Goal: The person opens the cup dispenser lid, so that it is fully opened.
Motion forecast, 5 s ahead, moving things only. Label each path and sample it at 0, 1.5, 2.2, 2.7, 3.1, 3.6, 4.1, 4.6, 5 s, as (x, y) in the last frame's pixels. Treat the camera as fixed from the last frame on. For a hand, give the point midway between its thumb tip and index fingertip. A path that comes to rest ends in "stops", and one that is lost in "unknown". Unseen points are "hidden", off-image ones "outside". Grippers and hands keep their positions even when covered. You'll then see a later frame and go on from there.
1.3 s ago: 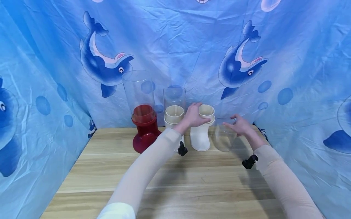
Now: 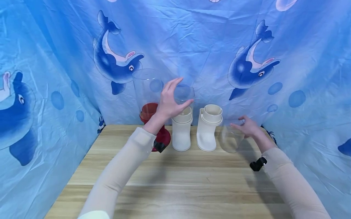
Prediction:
cream cup dispenser base: (182, 128) (181, 127) (181, 127) (180, 126) (181, 126) (181, 129) (183, 138) (184, 154) (185, 161)
clear plastic dispenser lid: (184, 101) (184, 101) (184, 101) (184, 101) (183, 100) (185, 103) (185, 109) (187, 124) (189, 132)
left hand: (185, 89) (175, 115) (175, 114) (175, 114) (176, 113) (178, 115) (178, 124) (180, 141) (182, 149)
right hand: (233, 122) (234, 122) (221, 93) (189, 94) (187, 96) (190, 97) (190, 105) (193, 124) (195, 133)

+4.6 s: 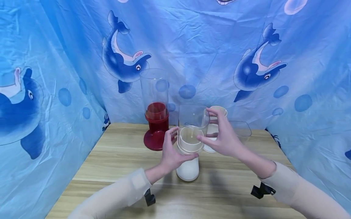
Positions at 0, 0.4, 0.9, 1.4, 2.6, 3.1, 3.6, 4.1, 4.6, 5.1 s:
cream cup dispenser base: (189, 153) (191, 160) (191, 160) (192, 159) (194, 158) (194, 157) stops
clear plastic dispenser lid: (193, 124) (195, 132) (195, 131) (196, 130) (197, 129) stops
left hand: (185, 141) (187, 148) (183, 147) (183, 148) (181, 147) (181, 148) (180, 148) (179, 148) (181, 150) (181, 152)
right hand: (199, 124) (202, 132) (201, 132) (204, 132) (206, 138) (209, 139) stops

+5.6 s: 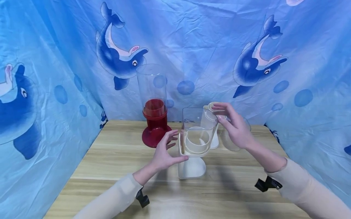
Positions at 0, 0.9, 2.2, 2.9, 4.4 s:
right hand: (213, 112) (193, 127) (195, 129) (195, 128) (199, 135)

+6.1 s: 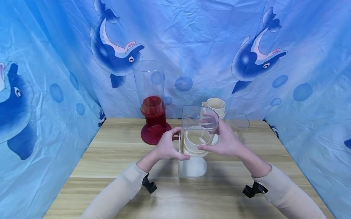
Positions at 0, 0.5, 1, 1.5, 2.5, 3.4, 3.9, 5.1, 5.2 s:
clear plastic dispenser lid: (199, 125) (199, 124) (199, 125) (200, 126) (199, 125) (202, 127) (203, 125) (259, 107) (261, 108)
right hand: (198, 131) (198, 131) (198, 129) (194, 120) (186, 129) (186, 128) (189, 125) (256, 93) (258, 94)

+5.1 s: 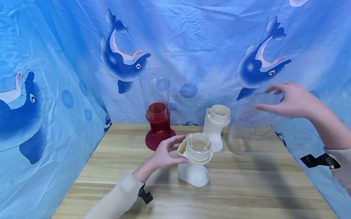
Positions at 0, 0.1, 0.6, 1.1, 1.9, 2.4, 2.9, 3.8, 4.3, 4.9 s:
cream cup dispenser base: (196, 159) (196, 160) (195, 159) (194, 159) (193, 158) (192, 156) (191, 148) (191, 126) stops
clear plastic dispenser lid: (263, 114) (265, 115) (266, 119) (268, 120) (274, 118) (277, 120) (274, 125) (264, 135) stops
left hand: (184, 148) (185, 149) (185, 147) (192, 145) (194, 143) (193, 140) (191, 130) (192, 107) (191, 107) (191, 112)
right hand: (260, 100) (262, 101) (263, 105) (267, 106) (278, 103) (280, 108) (274, 112) (265, 119) (263, 122) (269, 123)

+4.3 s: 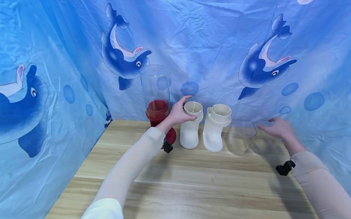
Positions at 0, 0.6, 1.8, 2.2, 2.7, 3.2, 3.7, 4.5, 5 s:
left hand: (191, 106) (192, 111) (147, 104) stops
right hand: (264, 122) (270, 123) (270, 125) (270, 125) (270, 125) (269, 112) (240, 87) (198, 79) (177, 85)

